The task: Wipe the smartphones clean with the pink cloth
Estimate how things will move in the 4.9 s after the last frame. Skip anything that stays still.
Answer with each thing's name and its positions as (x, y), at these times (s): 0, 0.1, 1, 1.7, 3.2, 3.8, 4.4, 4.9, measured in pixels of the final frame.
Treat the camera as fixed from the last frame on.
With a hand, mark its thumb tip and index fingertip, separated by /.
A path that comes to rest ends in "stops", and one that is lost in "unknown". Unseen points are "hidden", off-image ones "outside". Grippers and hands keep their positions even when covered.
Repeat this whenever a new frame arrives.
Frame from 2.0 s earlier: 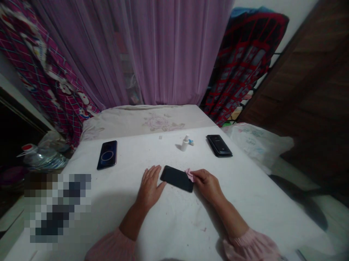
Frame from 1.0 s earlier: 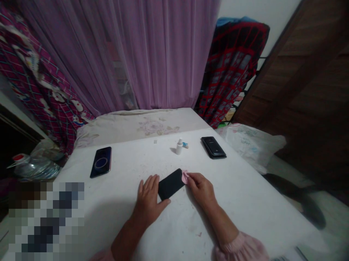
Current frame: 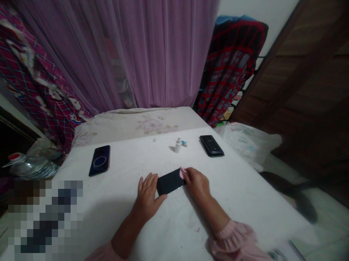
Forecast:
slim black smartphone: (171, 182) (171, 181) (172, 184) (174, 183) (177, 186) (170, 177) (171, 178) (174, 177)
small pink cloth: (183, 173) (180, 168) (163, 176) (180, 175) (174, 177) (183, 167) (169, 175) (190, 179)
left hand: (162, 193)/(159, 176) (162, 193)/(159, 176) (160, 190)/(160, 173) (161, 191)/(161, 175) (171, 195)/(168, 176) (166, 197)/(160, 189) (170, 194)/(170, 181) (182, 197)/(177, 184)
right hand: (184, 171)/(183, 172) (181, 167)/(180, 167) (165, 176)/(161, 174) (181, 174)/(179, 174) (176, 178)/(172, 178) (184, 165)/(181, 165) (173, 179)/(166, 175) (193, 182)/(186, 178)

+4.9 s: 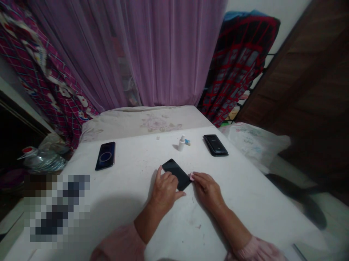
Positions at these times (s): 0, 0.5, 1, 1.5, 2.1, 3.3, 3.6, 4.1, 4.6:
small pink cloth: (192, 177) (186, 184) (194, 180) (187, 169) (162, 173) (191, 169) (191, 166) (187, 166) (175, 170)
left hand: (184, 194)/(180, 182) (176, 186)/(178, 164) (170, 184)/(165, 169) (165, 181)/(162, 166) (161, 180)/(164, 180) (163, 178)/(163, 179) (163, 180)/(163, 166) (165, 188)/(158, 172) (161, 186)/(158, 171)
right hand: (196, 181)/(189, 176) (191, 187)/(184, 183) (197, 184)/(191, 181) (191, 172)/(184, 167) (163, 176)/(159, 171) (191, 172)/(187, 167) (192, 168)/(189, 163) (188, 167)/(184, 164) (175, 171)/(173, 171)

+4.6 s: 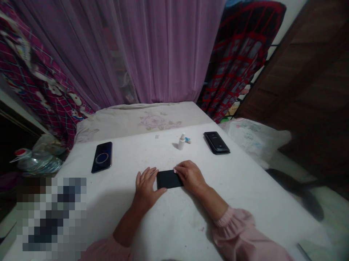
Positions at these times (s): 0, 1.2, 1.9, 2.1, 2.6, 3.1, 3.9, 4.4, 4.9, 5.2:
small pink cloth: (176, 170) (159, 173) (167, 172) (175, 170) (181, 162) (188, 178) (186, 166) (190, 164) (180, 169) (179, 167)
left hand: (161, 186)/(158, 171) (162, 186)/(159, 171) (163, 186)/(159, 171) (163, 187)/(159, 173) (170, 188)/(166, 173) (166, 181)/(162, 169) (173, 188)/(175, 164) (172, 181)/(163, 167) (161, 189)/(157, 172) (163, 188)/(157, 174)
right hand: (176, 171)/(173, 171) (158, 172)/(157, 172) (167, 172)/(165, 171) (176, 170)/(173, 170) (182, 161)/(179, 161) (190, 178)/(186, 178) (187, 164)/(183, 163) (192, 162)/(189, 161) (182, 170)/(177, 168) (180, 169)/(177, 167)

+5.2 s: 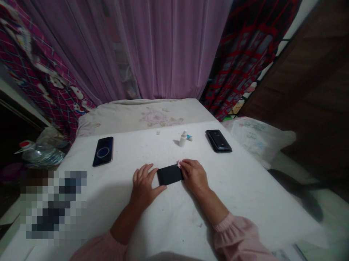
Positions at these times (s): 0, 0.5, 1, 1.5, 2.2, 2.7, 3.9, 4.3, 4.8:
small pink cloth: (179, 164) (158, 171) (173, 165) (176, 163) (167, 163) (160, 171) (188, 167) (188, 169) (189, 165)
left hand: (162, 184)/(157, 170) (159, 182)/(157, 170) (161, 184)/(157, 170) (161, 183)/(157, 170) (157, 179)/(154, 166) (156, 177)/(158, 173) (157, 176)/(157, 175) (156, 176)/(157, 175) (162, 179)/(164, 174)
right hand: (181, 165)/(177, 163) (158, 172)/(157, 171) (173, 165)/(171, 165) (176, 164)/(173, 164) (168, 164)/(166, 163) (161, 171)/(159, 170) (190, 169)/(186, 166) (188, 169)/(185, 167) (191, 167)/(186, 164)

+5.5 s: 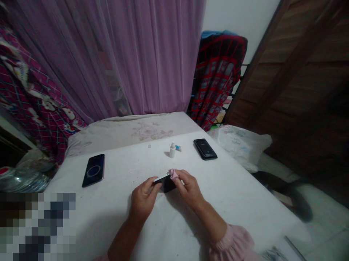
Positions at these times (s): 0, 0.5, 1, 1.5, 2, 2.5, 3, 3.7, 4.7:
slim black smartphone: (166, 183) (157, 186) (163, 188) (165, 185) (165, 184) (167, 183) (165, 184) (164, 182) (158, 185)
small pink cloth: (173, 174) (175, 184) (175, 178) (159, 185) (174, 178) (184, 176) (181, 173) (174, 170) (170, 182)
left hand: (158, 183)/(160, 181) (147, 189)/(149, 187) (150, 192)/(151, 184) (155, 190)/(157, 192) (157, 190)/(158, 189) (156, 189)/(156, 188) (156, 188)/(156, 187) (158, 187)/(160, 181) (152, 186)/(153, 182)
right hand: (174, 177)/(167, 175) (173, 185)/(172, 190) (178, 176)/(173, 177) (162, 186)/(158, 180) (177, 179)/(173, 173) (182, 179)/(180, 178) (180, 175)/(178, 178) (174, 173)/(170, 171) (169, 185)/(166, 187)

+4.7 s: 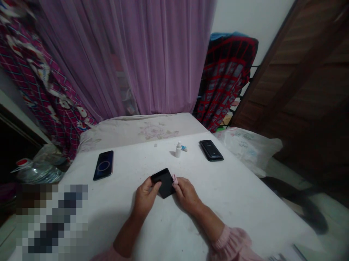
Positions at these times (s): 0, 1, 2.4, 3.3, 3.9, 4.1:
small pink cloth: (175, 181) (177, 170) (178, 164) (179, 170) (173, 172) (164, 176)
left hand: (158, 183)/(159, 179) (156, 186)/(157, 183) (153, 182)/(156, 181) (160, 193)/(153, 177) (157, 194)/(155, 179) (157, 193)/(155, 178)
right hand: (174, 183)/(171, 185) (180, 173)/(177, 166) (179, 166)/(176, 163) (182, 173)/(178, 166) (173, 172)/(173, 172) (165, 177)/(163, 177)

